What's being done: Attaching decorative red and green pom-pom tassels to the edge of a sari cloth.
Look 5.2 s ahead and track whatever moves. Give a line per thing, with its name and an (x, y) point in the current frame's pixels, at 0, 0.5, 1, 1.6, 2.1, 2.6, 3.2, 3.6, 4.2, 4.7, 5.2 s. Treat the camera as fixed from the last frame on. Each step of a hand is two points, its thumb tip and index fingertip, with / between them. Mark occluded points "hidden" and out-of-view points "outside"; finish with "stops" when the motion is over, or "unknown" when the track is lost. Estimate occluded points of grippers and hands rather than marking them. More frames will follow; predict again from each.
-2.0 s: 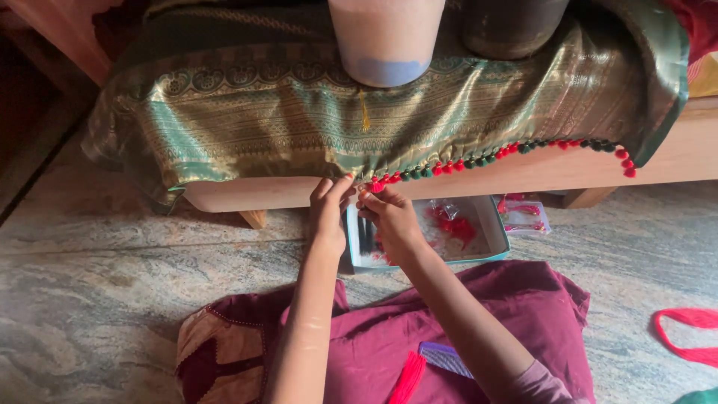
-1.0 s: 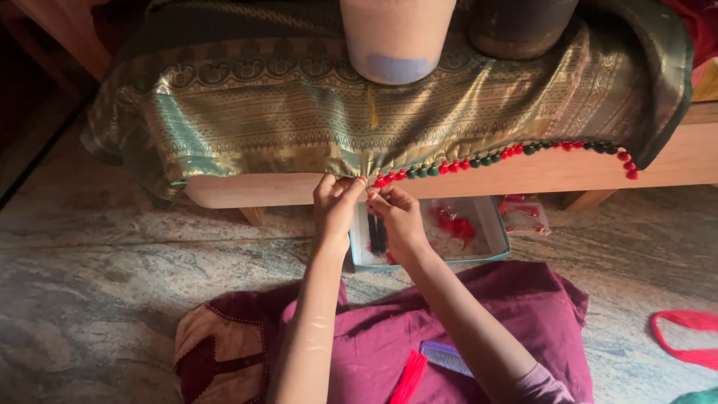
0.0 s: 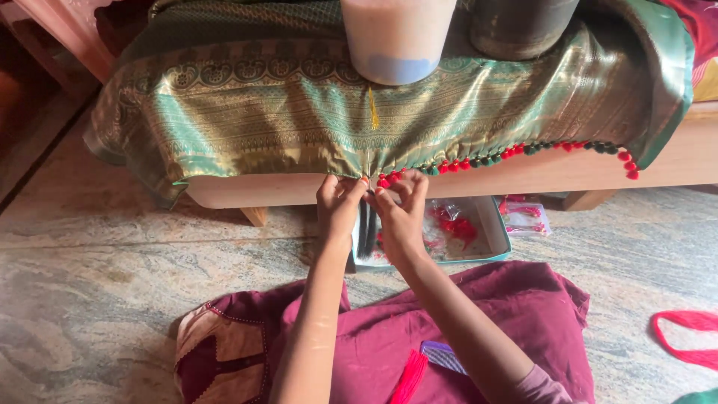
dark green thread bundle: (367, 228) (372, 214) (371, 228) (370, 225) (379, 212) (375, 208) (374, 209) (380, 157) (387, 124) (391, 133) (374, 218)
left hand: (363, 181)/(358, 180) (360, 177)/(361, 179) (359, 163)/(375, 174) (359, 169)/(368, 176) (372, 184)/(379, 170) (369, 177)/(381, 169) (365, 180)/(378, 170) (364, 177)/(379, 169) (371, 178)/(383, 173) (375, 179)/(369, 171) (369, 186)/(359, 189)
right hand: (379, 191)/(398, 174) (373, 178)/(367, 171) (371, 184)/(371, 178) (377, 179)/(369, 180) (385, 168)/(381, 165) (381, 151)/(373, 147) (381, 141)/(379, 140) (406, 64)/(399, 60) (414, 19)/(412, 24) (431, 44)/(427, 48) (372, 272)/(367, 268)

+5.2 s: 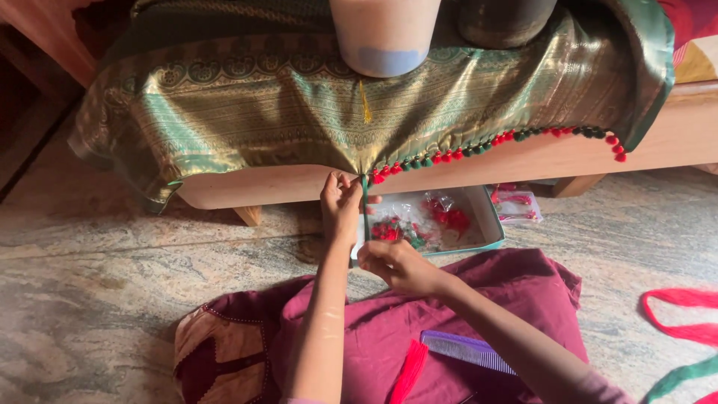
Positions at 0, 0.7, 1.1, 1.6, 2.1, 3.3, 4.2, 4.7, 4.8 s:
dark green thread bundle: (366, 213) (370, 209) (374, 205) (384, 207) (373, 211) (369, 200) (369, 203) (372, 208) (371, 212)
purple comb: (471, 351) (471, 351) (471, 351) (471, 351) (471, 351) (453, 221) (444, 217) (443, 216) (441, 239)
left hand: (360, 182)/(350, 185) (363, 191)/(355, 180) (374, 174)/(377, 182) (374, 191)/(371, 184) (370, 172)/(373, 181) (367, 170)/(370, 174) (364, 174)/(366, 185) (366, 177)/(373, 186) (367, 178)/(378, 187)
right hand: (365, 267)/(360, 263) (371, 176)/(369, 179) (373, 187)/(370, 190) (372, 174)/(367, 182) (374, 186)/(364, 193) (421, 230)/(423, 191) (420, 196)/(410, 194) (415, 210)/(404, 209) (423, 229)/(419, 231)

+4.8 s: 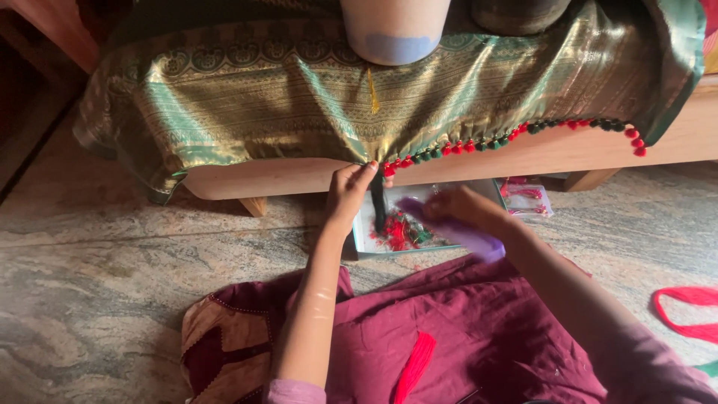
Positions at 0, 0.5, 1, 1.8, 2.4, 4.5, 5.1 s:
dark green thread bundle: (378, 200) (372, 200) (375, 188) (373, 188) (371, 192) (364, 195) (363, 196)
purple comb: (453, 229) (487, 327) stops
thin gold thread strand: hidden hidden hidden hidden (377, 143) (376, 178) hidden
left hand: (375, 164)/(385, 174) (376, 175)/(386, 177) (365, 167)/(367, 161) (376, 166)/(374, 164) (374, 168)/(372, 166) (365, 170)/(362, 166) (363, 168)/(362, 165)
right hand: (430, 218)/(426, 220) (416, 222)/(410, 213) (375, 170)/(369, 170) (402, 125)/(400, 121) (383, 99)/(381, 97) (404, 181)/(394, 178) unknown

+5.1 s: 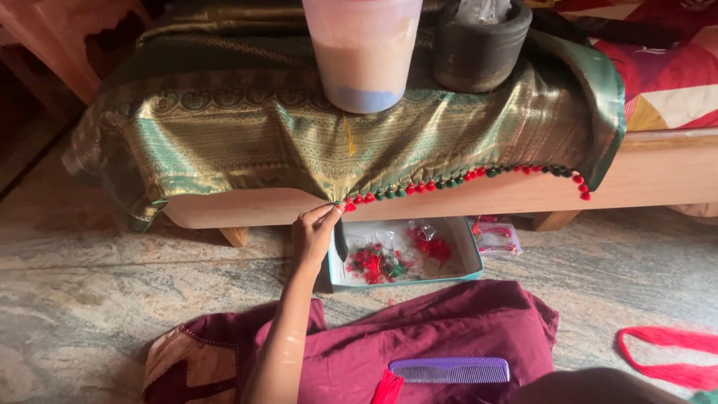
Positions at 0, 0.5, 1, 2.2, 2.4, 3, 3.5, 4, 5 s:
dark green thread bundle: (340, 235) (342, 227) (343, 227) (343, 231) (345, 230) (349, 231) (348, 233) (338, 221) (341, 212)
thin gold thread strand: hidden hidden hidden hidden hidden (349, 202) (353, 198) (326, 210) (342, 209)

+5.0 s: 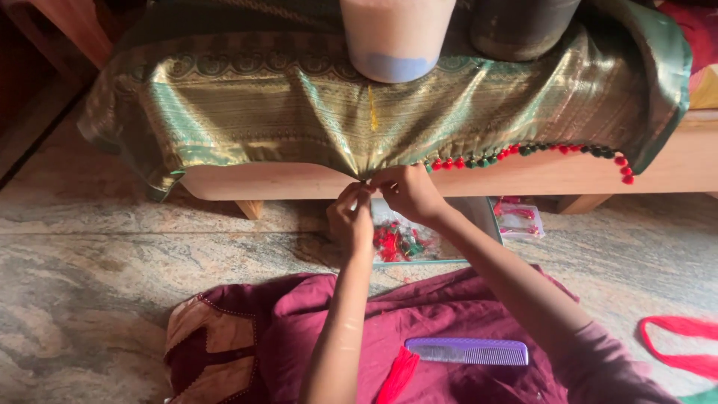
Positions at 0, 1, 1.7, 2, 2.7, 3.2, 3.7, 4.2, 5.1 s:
dark green thread bundle: (366, 189) (366, 189) (362, 185) (363, 185) (367, 185) (371, 184) (378, 212) (370, 205) (382, 205)
thin gold thread strand: (368, 185) (357, 178) (370, 184) (352, 180) (368, 182) (368, 181) (350, 179) (354, 183) (381, 173)
left hand: (366, 190)/(371, 189) (367, 189)/(366, 184) (363, 186)/(367, 186) (361, 186)/(359, 183) (365, 188)/(364, 184) (370, 187)/(368, 188) (374, 184)/(368, 183) (371, 182)/(366, 182) (375, 182)/(379, 170)
right hand: (380, 183)/(370, 181) (343, 158)/(345, 163) (385, 188)/(378, 183) (340, 168)/(337, 169) (371, 182)/(370, 171) (383, 187)/(378, 179) (387, 191)/(385, 181) (381, 182)/(378, 183) (384, 175)/(382, 175)

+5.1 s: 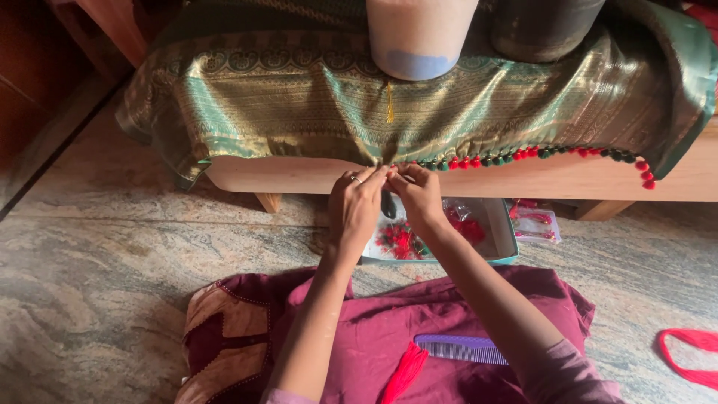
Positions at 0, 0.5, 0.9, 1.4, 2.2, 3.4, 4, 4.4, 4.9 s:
left hand: (381, 178)/(385, 167) (380, 174)/(381, 172) (377, 176)/(375, 174) (377, 175)/(377, 176) (385, 174)/(382, 169) (376, 165)/(373, 163) (369, 163)/(379, 167) (381, 148)/(377, 173) (354, 158)/(370, 164)
right hand: (391, 173)/(389, 173) (389, 179)/(389, 176) (386, 179)/(385, 171) (386, 182)/(390, 181) (399, 171)/(397, 167) (383, 174)/(384, 171) (405, 162)/(408, 160) (399, 165)/(401, 159) (391, 170)/(393, 171)

